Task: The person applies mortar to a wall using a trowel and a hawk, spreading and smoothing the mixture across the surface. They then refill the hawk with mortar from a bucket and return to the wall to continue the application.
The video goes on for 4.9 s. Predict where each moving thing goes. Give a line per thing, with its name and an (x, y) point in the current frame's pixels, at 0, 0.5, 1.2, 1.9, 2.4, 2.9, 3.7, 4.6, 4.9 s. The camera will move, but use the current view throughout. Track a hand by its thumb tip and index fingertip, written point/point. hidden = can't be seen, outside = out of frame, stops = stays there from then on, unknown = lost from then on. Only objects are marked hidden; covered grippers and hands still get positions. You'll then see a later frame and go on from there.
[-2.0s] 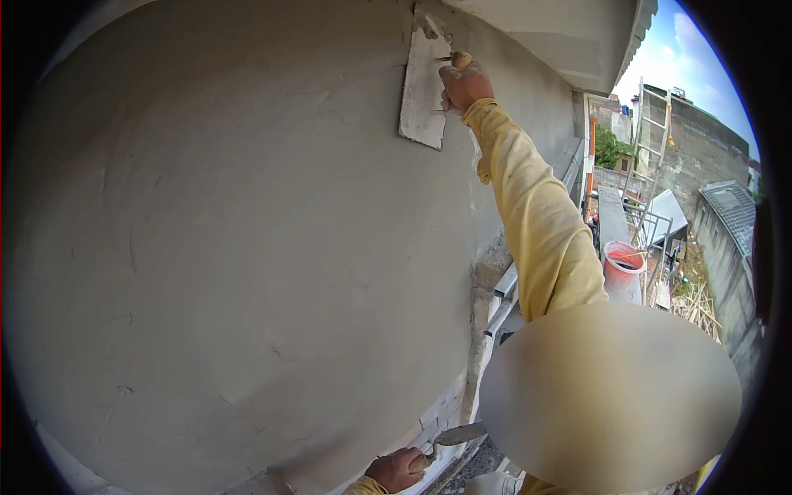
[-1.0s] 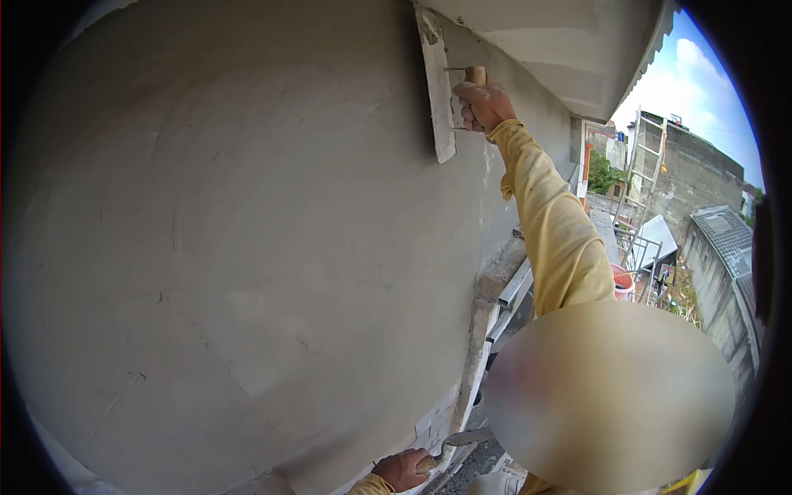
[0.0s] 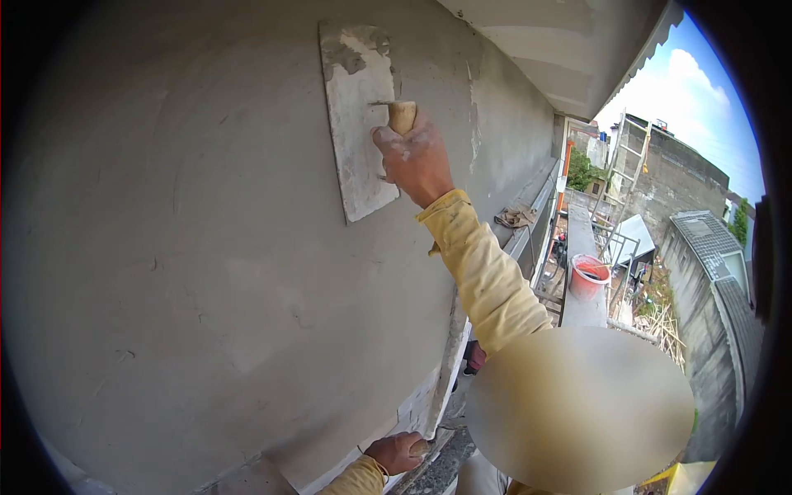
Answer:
rectangular steel finishing trowel with wooden handle: (363, 121) (395, 99) (471, 143) (546, 289) (498, 343) (510, 315) (465, 300) (424, 66) (469, 94)
rounded mason's trowel with wooden handle: (445, 428) (451, 424) (458, 424) (436, 362) (477, 353) (477, 364) (392, 293) (397, 368) (411, 375)
left hand: (422, 460)/(420, 441) (422, 458)/(418, 441) (420, 461)/(417, 444) (420, 413)/(429, 408) (435, 393)/(467, 401) (437, 400)/(464, 411) (415, 370)/(393, 347) (409, 430)/(395, 414) (414, 436)/(399, 418)
right hand: (383, 137)/(392, 130) (415, 106)/(439, 97) (483, 137)/(491, 139) (543, 302)/(537, 295) (503, 339)/(506, 338) (513, 335)/(517, 332) (474, 352)/(484, 334) (443, 51)/(444, 56) (485, 73)/(486, 79)

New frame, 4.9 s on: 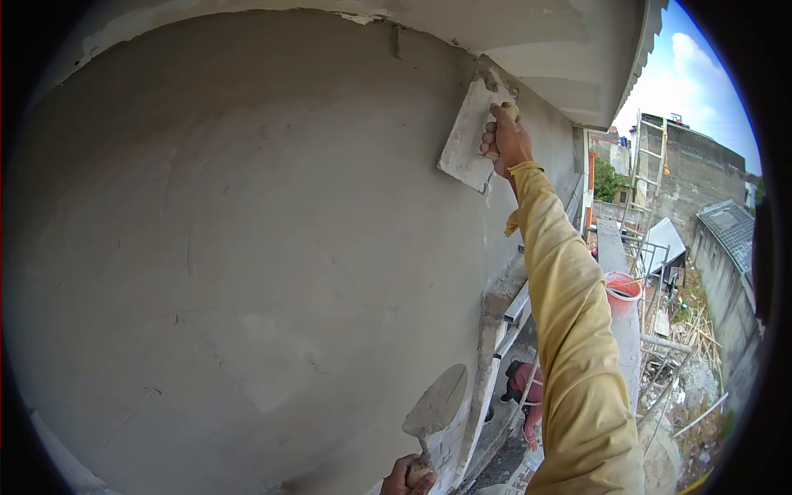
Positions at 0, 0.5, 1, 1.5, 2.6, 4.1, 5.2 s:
rectangular steel finishing trowel with wooden handle: (476, 130) (422, 114) (320, 142) (423, 118) (420, 116) (315, 140) (369, 115)
rounded mason's trowel with wooden handle: (432, 415) (452, 413) (465, 417) (459, 417) (468, 425) (487, 425) (490, 428)
left hand: (433, 473)/(420, 455) (449, 470)/(436, 453) (454, 477)/(442, 456) (446, 478)/(436, 458) (450, 483)/(439, 464) (466, 481)/(455, 465) (467, 476)/(453, 458)
right hand: (489, 106)/(492, 112) (443, 100)/(442, 106) (336, 131)/(358, 124) (434, 99)/(438, 101) (425, 95)/(436, 101) (341, 117)/(337, 111) (387, 103)/(391, 102)

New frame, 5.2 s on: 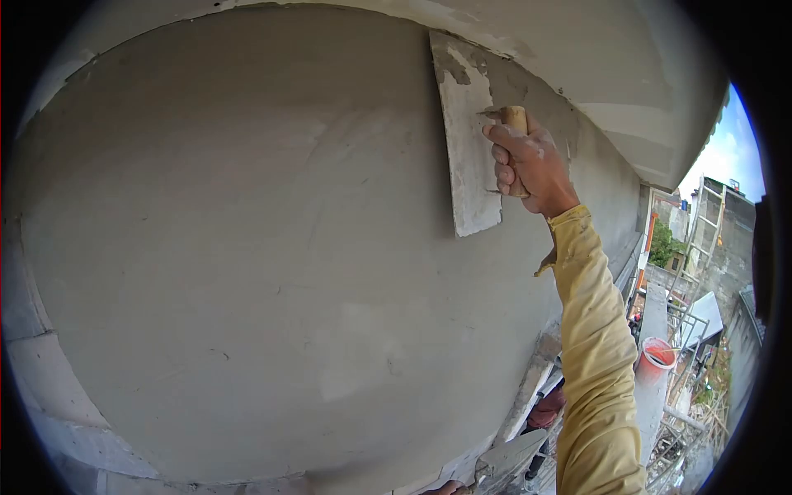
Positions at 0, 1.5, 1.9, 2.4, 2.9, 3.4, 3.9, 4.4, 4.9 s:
rectangular steel finishing trowel with wooden handle: (470, 134) (533, 157) (575, 331) (558, 443) (528, 424) (555, 259) (364, 162) (336, 135) (476, 154)
rounded mason's trowel with wooden handle: (504, 462) (494, 462) (476, 439) (486, 436) (448, 404) (440, 408) (466, 433) (461, 439) (469, 435)
left hand: outside/(459, 483) outside/(457, 488) (457, 490)/(451, 484) (448, 477)/(463, 475) (454, 470)/(446, 452) (441, 470)/(433, 456) (460, 482)/(453, 464) stops
right hand: (489, 127)/(490, 126) (526, 156)/(541, 150) (588, 354)/(585, 342) (567, 464)/(567, 451) (538, 465)/(543, 442) (544, 326)/(559, 293) (372, 190)/(379, 180) (323, 162)/(346, 153) (469, 150)/(483, 152)

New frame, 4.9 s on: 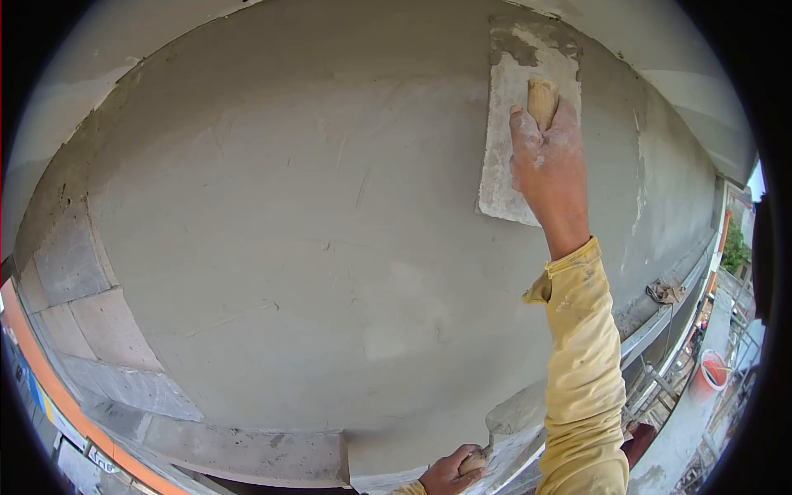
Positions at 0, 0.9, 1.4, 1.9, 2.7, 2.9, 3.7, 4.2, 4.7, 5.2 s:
rectangular steel finishing trowel with wooden handle: (530, 118) (218, 110) (433, 103) (499, 154) (525, 133) (405, 119) (280, 162) (311, 125) (547, 153) (438, 170)
rounded mason's trowel with wooden handle: (510, 421) (503, 438) (498, 448) (499, 456) (512, 451) (503, 454) hidden hidden (499, 456) (490, 461)
left hand: (485, 470)/(483, 451) (474, 473)/(476, 452) (477, 485)/(480, 465) (481, 485)/(485, 463) (483, 485)/(485, 463) (482, 487)/(485, 466) (476, 482)/(481, 448) (471, 482)/(476, 450) (477, 489)/(474, 470) (475, 487)/(473, 467)
right hand: (521, 113)/(538, 117) (177, 143)/(204, 124) (413, 97)/(420, 106) (512, 145)/(504, 134) (593, 131)/(543, 117) (488, 75)/(415, 90) (245, 184)/(260, 193) (240, 149)/(277, 126) (536, 136)/(544, 147) (459, 177)/(448, 180)

